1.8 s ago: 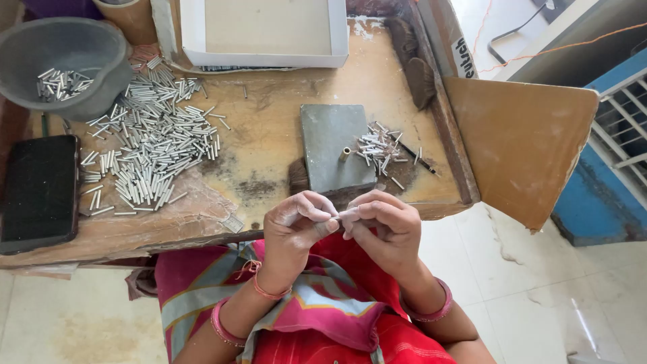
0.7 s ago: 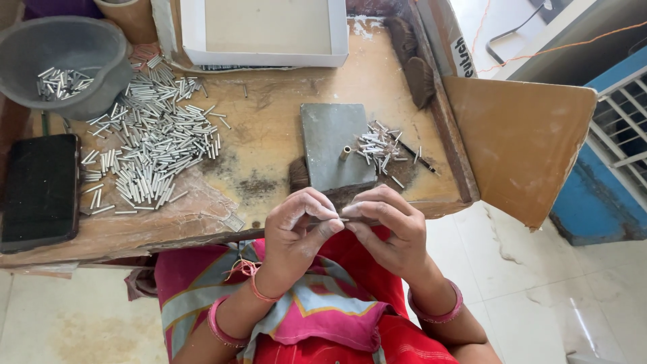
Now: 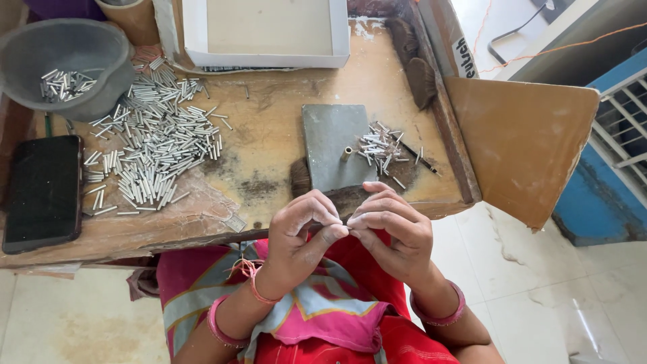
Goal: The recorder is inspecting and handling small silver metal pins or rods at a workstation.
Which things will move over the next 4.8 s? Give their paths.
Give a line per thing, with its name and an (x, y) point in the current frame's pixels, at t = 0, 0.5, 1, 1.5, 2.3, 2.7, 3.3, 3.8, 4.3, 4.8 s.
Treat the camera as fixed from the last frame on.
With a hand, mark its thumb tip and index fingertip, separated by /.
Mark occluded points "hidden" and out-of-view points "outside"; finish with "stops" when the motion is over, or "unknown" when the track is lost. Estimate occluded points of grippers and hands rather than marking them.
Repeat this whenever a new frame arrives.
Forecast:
small silver metal pin: (347, 226) (346, 226) (356, 170) hidden hidden hidden hidden hidden hidden hidden
left hand: (345, 229)/(335, 230) (344, 228)/(335, 228) (324, 220)/(317, 178) (290, 155)/(304, 143) (298, 194)/(297, 184) (301, 210)/(299, 194) (297, 139)/(304, 136) (327, 216)/(336, 200) (330, 207)/(328, 208) (297, 206)/(296, 189)
right hand: (352, 229)/(356, 223) (351, 230)/(355, 223) (367, 170)/(371, 170) (311, 196)/(307, 187) (314, 189)/(314, 177) (323, 223)/(321, 214) (324, 222)/(324, 217) (341, 212)/(338, 209) (341, 215)/(341, 203) (349, 202)/(350, 202)

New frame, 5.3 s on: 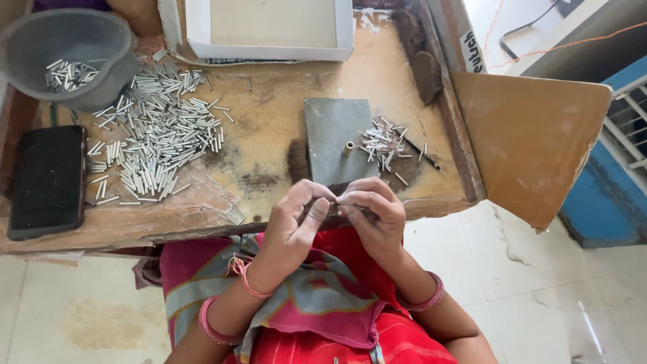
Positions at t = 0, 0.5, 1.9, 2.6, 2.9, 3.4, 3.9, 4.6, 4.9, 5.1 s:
left hand: (322, 200)/(324, 201) (322, 215)/(321, 217) (301, 184)/(300, 179) (317, 203)/(316, 205) (270, 178)/(272, 175) (230, 185)/(232, 177) (329, 207)/(331, 197) (333, 222)/(325, 218) stops
right hand: (343, 206)/(345, 199) (341, 222)/(339, 214) (320, 179)/(321, 169) (322, 211)/(325, 199) (329, 206)/(330, 200) (331, 204)/(334, 199) (349, 201)/(343, 203) (356, 221)/(356, 219) stops

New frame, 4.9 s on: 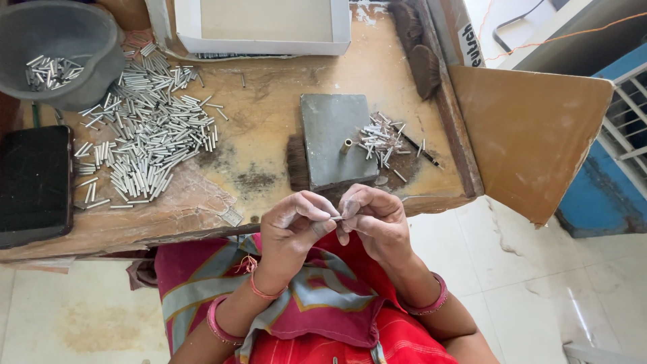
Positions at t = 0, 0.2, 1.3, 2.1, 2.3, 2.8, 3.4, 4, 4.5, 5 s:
small silver metal pin: (337, 217) (335, 219) (339, 224) (340, 232) (340, 227) (338, 190) (283, 158) (230, 127) stops
left hand: (331, 223)/(322, 220) (330, 223)/(321, 221) (337, 223)/(328, 223) (339, 227)/(331, 229) (336, 223)/(328, 223) (318, 188)/(318, 181) (288, 92)/(314, 80) (100, 299)/(103, 279) (164, 194)/(119, 172) (238, 221)/(221, 200)
right hand: (352, 219)/(352, 217) (350, 221)/(347, 218) (350, 225)/(350, 218) (347, 231)/(351, 228) (349, 227)/(353, 222) (352, 194)/(352, 185) (400, 153)/(408, 143) (413, 134)/(416, 126) (391, 39)/(389, 26) (374, 73)/(370, 68)

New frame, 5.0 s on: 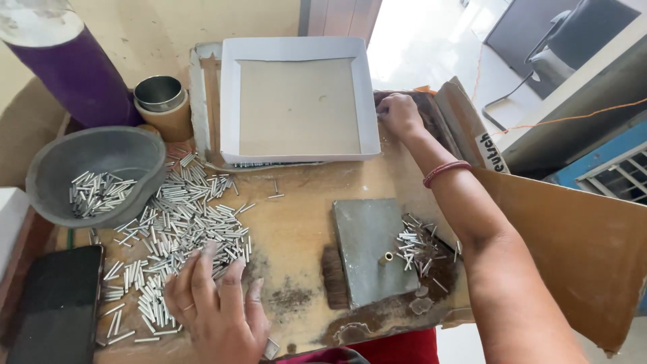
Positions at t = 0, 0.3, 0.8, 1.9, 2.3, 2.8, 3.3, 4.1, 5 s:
left hand: (258, 282)/(240, 262) (258, 290)/(243, 277) (237, 269)/(232, 259) (261, 235)/(261, 233) (306, 206)/(303, 203) (314, 213)/(301, 189) (321, 228)/(304, 196) (293, 241)/(295, 235) (303, 237)/(298, 214)
right hand: (381, 113)/(377, 108) (376, 110)/(376, 110) (370, 114)/(370, 114) (323, 259)/(308, 247) (331, 279)/(322, 268) (367, 271)/(366, 264) (367, 278)/(365, 273) (316, 258)/(313, 249) (331, 288)/(329, 282)

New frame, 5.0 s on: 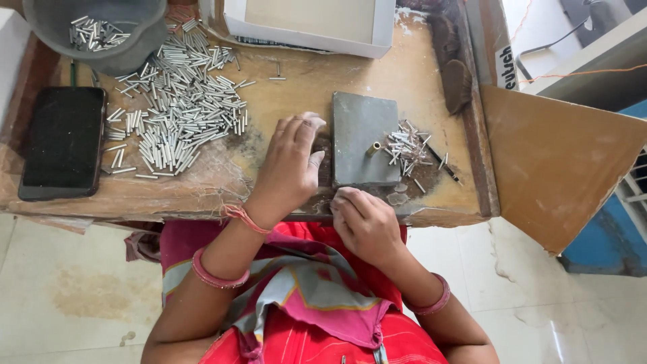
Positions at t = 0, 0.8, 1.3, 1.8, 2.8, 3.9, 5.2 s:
thin dark metal pin: (278, 69) (278, 69) (278, 69) (278, 69) hidden (358, 213) (360, 217)
left hand: (320, 155)/(320, 129) (330, 195)/(349, 175) (341, 201)/(339, 199) (300, 120)/(310, 109) (357, 197)/(359, 189) (352, 219)/(340, 213) (357, 222)/(347, 216)
right hand: (337, 210)/(337, 204) (355, 205)/(356, 201) (347, 215)/(354, 204) (362, 207)/(364, 202) (369, 192)/(362, 193) (371, 217)/(372, 214) (372, 219)/(368, 209)

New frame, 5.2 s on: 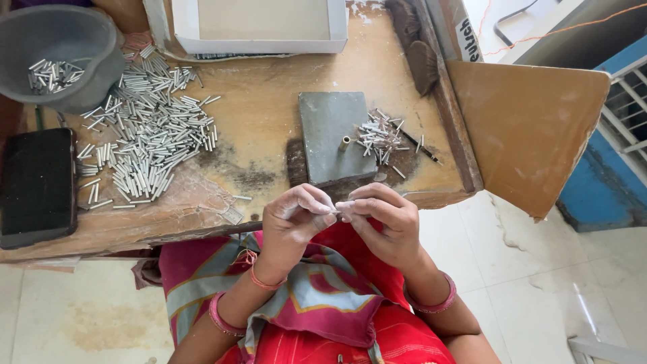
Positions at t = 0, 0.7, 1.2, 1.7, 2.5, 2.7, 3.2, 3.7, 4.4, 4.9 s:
thin dark metal pin: (336, 211) (327, 202) (323, 208) (329, 212) (337, 220) (337, 225) hidden hidden hidden hidden
left hand: (334, 217)/(323, 212) (322, 208)/(311, 205) (320, 210)/(309, 207) (324, 210)/(318, 214) (334, 219)/(328, 224) (337, 223)/(329, 226) (337, 206)/(330, 210) (305, 181)/(301, 148) (287, 160)/(286, 152) (295, 170)/(294, 165)
right hand: (349, 212)/(342, 203) (343, 210)/(351, 179) (335, 215)/(336, 187) (340, 212)/(343, 208) (345, 220)/(348, 214) (346, 224)/(348, 218) (342, 208)/(344, 202) (375, 152)/(380, 146) (303, 169)/(303, 161) (310, 166)/(308, 160)

